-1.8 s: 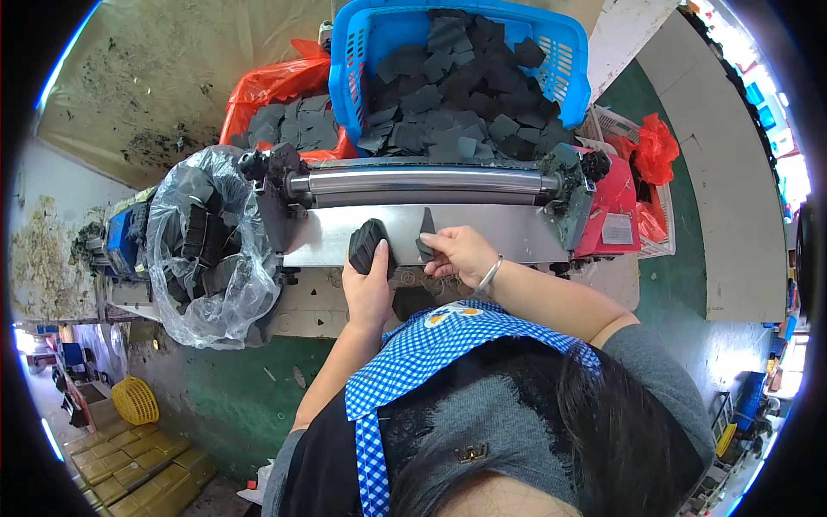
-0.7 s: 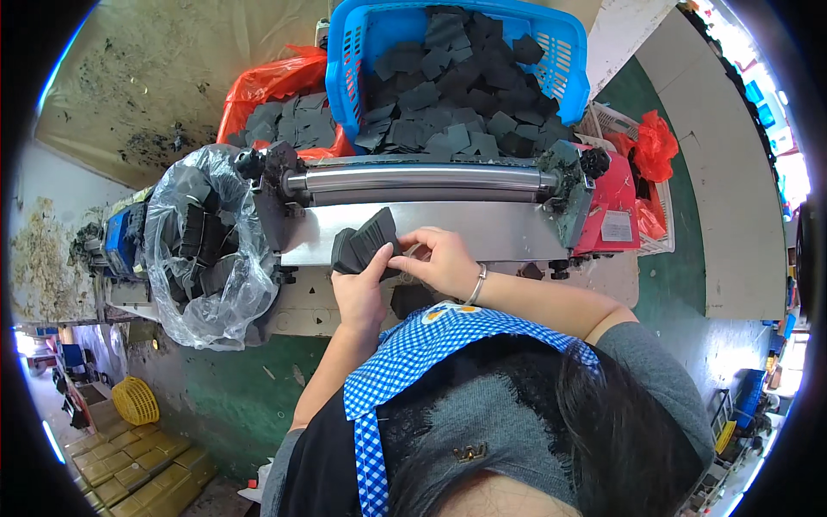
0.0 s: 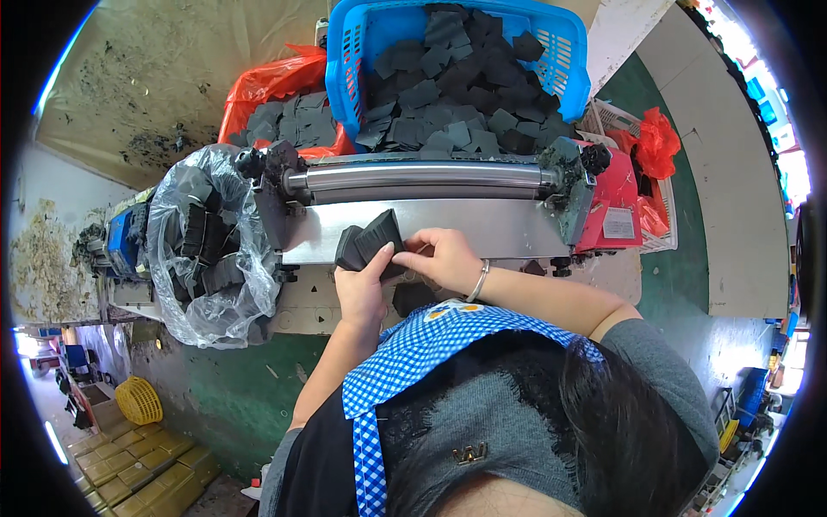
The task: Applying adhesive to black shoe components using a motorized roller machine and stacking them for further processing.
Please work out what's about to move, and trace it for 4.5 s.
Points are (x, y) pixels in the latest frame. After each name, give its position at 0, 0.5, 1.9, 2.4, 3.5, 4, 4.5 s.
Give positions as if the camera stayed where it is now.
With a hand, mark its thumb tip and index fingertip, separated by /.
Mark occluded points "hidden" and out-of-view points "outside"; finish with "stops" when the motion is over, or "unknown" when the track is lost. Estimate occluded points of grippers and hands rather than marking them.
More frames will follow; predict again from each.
stack of black shoe pieces: (370, 242) (367, 242) (362, 250) (357, 253) (365, 249) stops
left hand: (388, 245)/(379, 235) (385, 242)/(375, 231) (376, 253)/(366, 238) (368, 254)/(362, 240) (382, 254)/(380, 241) (390, 257)/(382, 241) (379, 256)/(371, 237)
right hand: (408, 246)/(408, 241) (418, 231)/(415, 243) (444, 220)/(440, 225) (452, 221)/(440, 229) (414, 243)/(412, 246) (404, 268)/(412, 252) (450, 208)/(440, 221)

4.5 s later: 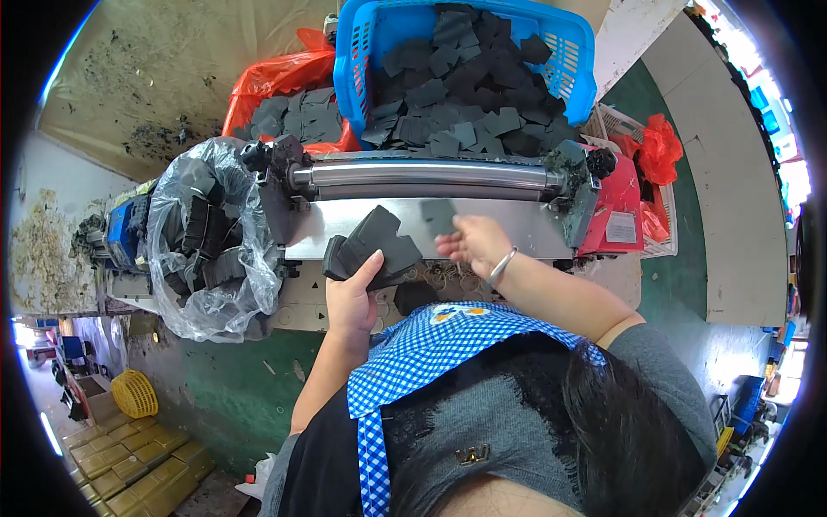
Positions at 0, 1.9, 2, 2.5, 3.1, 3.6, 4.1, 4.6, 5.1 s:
single black shoe piece: hidden (414, 229) (440, 201) hidden hidden hidden hidden hidden hidden
single black shoe piece: hidden hidden hidden hidden hidden (402, 234) (442, 198) hidden hidden
left hand: (381, 255)/(372, 235) (394, 241)/(395, 239) (391, 241)/(390, 237) (388, 240)/(387, 234) (392, 241)/(392, 243) (388, 237)/(390, 241) (379, 237)/(386, 240) (389, 253)/(389, 248) (388, 250)/(388, 247)
right hand: (452, 208)/(442, 221) (423, 237)/(420, 241) (432, 217)/(430, 228) (414, 239)/(414, 241) (407, 245)/(406, 250) (417, 237)/(416, 242) (448, 198)/(444, 212) (407, 267)/(405, 237) (406, 262)/(402, 248)

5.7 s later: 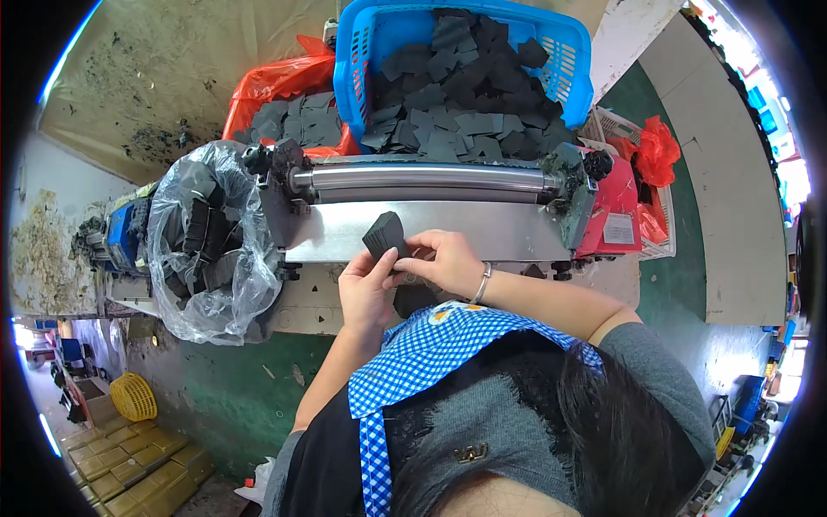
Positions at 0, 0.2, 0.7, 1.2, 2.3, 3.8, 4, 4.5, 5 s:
right hand: (403, 260)/(407, 248) (405, 269)/(408, 256) (417, 270)/(406, 245) (415, 265)/(410, 245) (428, 230)/(427, 233) (408, 251)/(408, 254) (438, 214)/(433, 223) (435, 214)/(432, 222) (404, 257)/(407, 252)

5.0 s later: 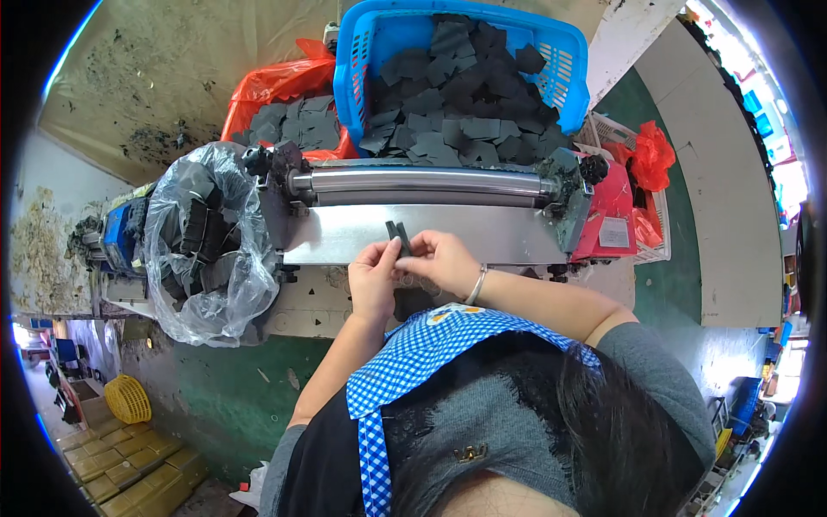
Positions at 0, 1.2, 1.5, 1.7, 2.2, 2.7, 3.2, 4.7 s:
stack of black shoe pieces: (397, 239) (403, 248) (453, 207) hidden hidden hidden hidden hidden
thick stack of black shoe pieces: (412, 302) (412, 302) (413, 300) (421, 300) (406, 300) (378, 246) (371, 247) (382, 248)
left hand: (397, 241)/(400, 243) (394, 257)/(391, 260) (415, 303)/(399, 287) (421, 317)/(410, 290) (406, 322)/(395, 289) (387, 246)/(397, 229) (387, 252)/(385, 235) (393, 251)/(389, 241)
right hand: (403, 259)/(406, 255) (427, 236)/(421, 254) (456, 202)/(447, 213) (448, 217)/(441, 224) (430, 282)/(425, 251) (400, 275)/(396, 227) (407, 263)/(403, 242) (408, 255)/(412, 253)

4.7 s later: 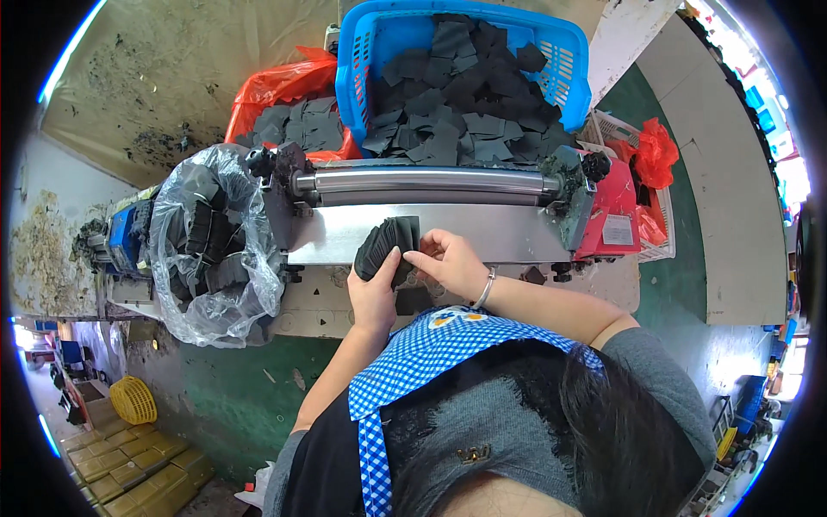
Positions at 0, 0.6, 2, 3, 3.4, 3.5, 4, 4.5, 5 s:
single black shoe piece: hidden hidden hidden hidden (417, 231) (414, 232) (449, 207) hidden hidden
left hand: (395, 251)/(391, 241) (394, 251)/(392, 242) (394, 243)/(390, 234) (398, 253)/(396, 243) (394, 251)/(388, 239) (398, 250)/(391, 238) (378, 254)/(369, 238) (384, 248)/(372, 237) (386, 247)/(376, 233)
right hand: (410, 255)/(414, 253) (427, 237)/(429, 242) (428, 230)/(431, 238) (417, 253)/(421, 252) (426, 247)/(427, 243) (414, 259)/(417, 249) (461, 212)/(456, 216) (447, 215)/(440, 225) (438, 217)/(434, 232)

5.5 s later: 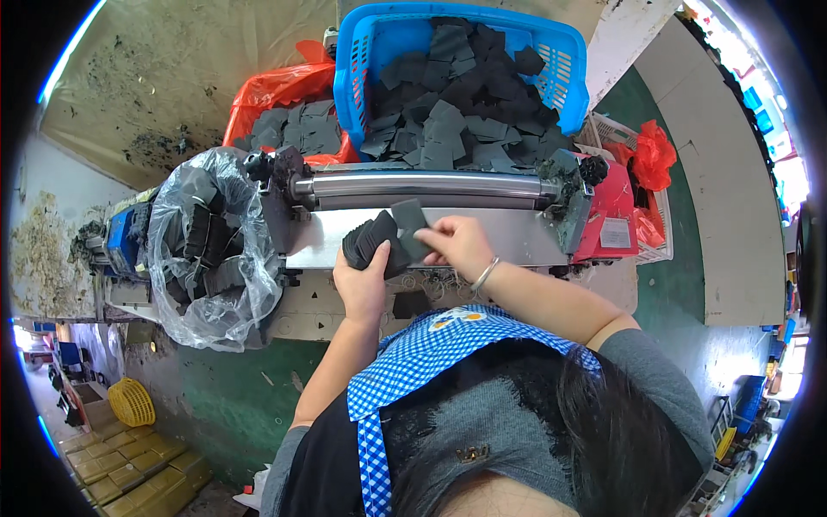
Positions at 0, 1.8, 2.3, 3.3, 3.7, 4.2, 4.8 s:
single black shoe piece: hidden hidden hidden hidden hidden (402, 236) (443, 210)
left hand: (388, 245)/(374, 230) (394, 248)/(384, 234) (390, 241)/(382, 231) (397, 248)/(391, 240) stops
right hand: (425, 231)/(432, 241) (427, 234)/(426, 239) (437, 226)/(434, 235) (411, 258)/(411, 252) (411, 256)/(410, 258) (418, 246)/(417, 248) (445, 216)/(442, 224)

